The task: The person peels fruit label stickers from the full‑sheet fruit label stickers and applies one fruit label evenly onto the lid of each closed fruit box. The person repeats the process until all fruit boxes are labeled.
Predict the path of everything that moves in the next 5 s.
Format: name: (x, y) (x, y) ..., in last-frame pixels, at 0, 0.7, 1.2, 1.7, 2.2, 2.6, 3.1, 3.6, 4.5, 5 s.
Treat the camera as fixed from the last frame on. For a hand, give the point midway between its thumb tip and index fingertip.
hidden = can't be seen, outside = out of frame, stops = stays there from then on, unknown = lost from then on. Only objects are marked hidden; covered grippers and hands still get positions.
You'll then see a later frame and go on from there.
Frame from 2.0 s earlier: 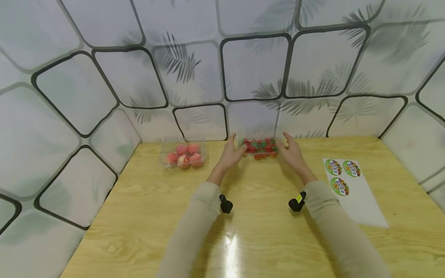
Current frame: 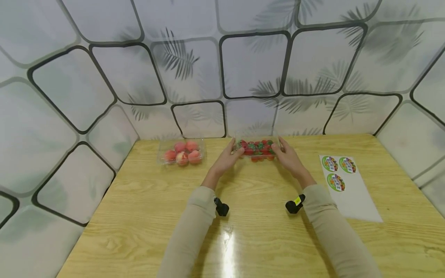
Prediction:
clear plastic box of strawberries: (257, 148) (256, 150) (256, 152) (257, 154) (257, 155) (258, 157) (258, 160) (259, 162) (260, 165) (261, 167)
right hand: (276, 140) (276, 143) (276, 146) (277, 149) (277, 151) (278, 153) (279, 156) (280, 159) (281, 163) (282, 166)

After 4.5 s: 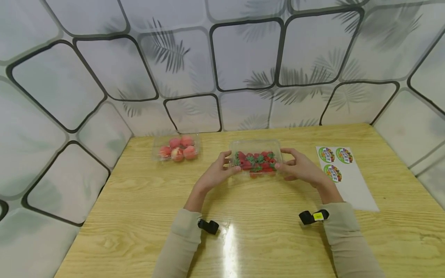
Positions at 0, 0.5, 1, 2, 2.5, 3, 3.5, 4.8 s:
right hand: (277, 156) (278, 160) (279, 162) (281, 165) (282, 168) (282, 171) (283, 172) (308, 153)

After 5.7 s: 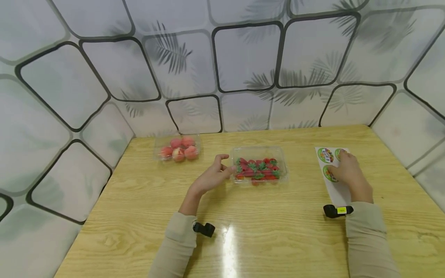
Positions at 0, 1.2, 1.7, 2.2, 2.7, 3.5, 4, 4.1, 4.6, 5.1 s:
white sheet of fruit label stickers: (343, 177) (341, 175) (339, 174) (339, 174) (338, 175) (332, 169) (326, 148) (324, 149) (308, 142) (294, 152)
round green fruit label sticker: (325, 155) (324, 154) (325, 153) (324, 154) (322, 155) (321, 143) (328, 128) (322, 128) (293, 121) (277, 137)
right hand: (335, 158) (334, 163) (335, 164) (337, 159) (338, 157) (341, 149) (337, 141) (336, 139) (309, 142) (295, 150)

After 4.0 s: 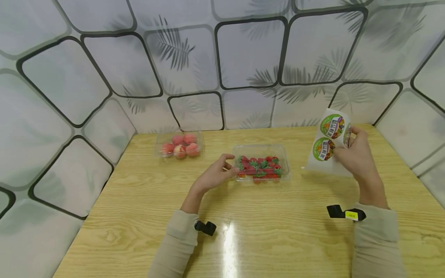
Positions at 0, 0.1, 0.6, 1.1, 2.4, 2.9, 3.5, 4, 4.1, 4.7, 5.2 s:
white sheet of fruit label stickers: (330, 147) (328, 147) (312, 139) (298, 150) (269, 159) (273, 157) (268, 159) (268, 162) (267, 162) (268, 164) (270, 167)
round green fruit label sticker: (332, 126) (326, 127) (297, 119) (280, 134) (253, 136) (258, 135) (253, 140) (253, 145) (252, 145) (252, 148) (253, 149)
left hand: (236, 162) (236, 162) (237, 162) (237, 162) (238, 163) (235, 160) (252, 152) (252, 158) (252, 157) (251, 161) (251, 162)
right hand: (341, 139) (340, 137) (312, 140) (298, 148) (267, 149) (270, 150) (264, 160) (258, 164) stops

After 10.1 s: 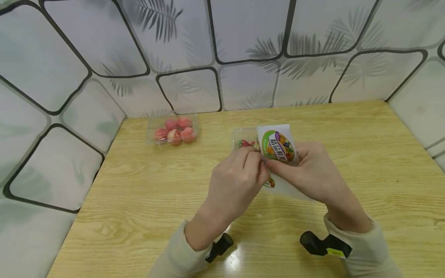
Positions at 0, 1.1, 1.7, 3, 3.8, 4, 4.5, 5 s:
white sheet of fruit label stickers: (276, 161) (276, 158) (276, 157) (280, 155) (281, 151) (286, 150) (294, 147) (298, 145)
round green fruit label sticker: hidden hidden hidden (261, 139) (255, 139) (252, 138) (248, 135) (247, 133)
left hand: (258, 161) (259, 155) (259, 156) (258, 156) (245, 145) (241, 144) (235, 144) (231, 144)
right hand: (265, 165) (264, 156) (265, 158) (272, 154) (277, 150) (281, 147) (289, 144) (294, 141)

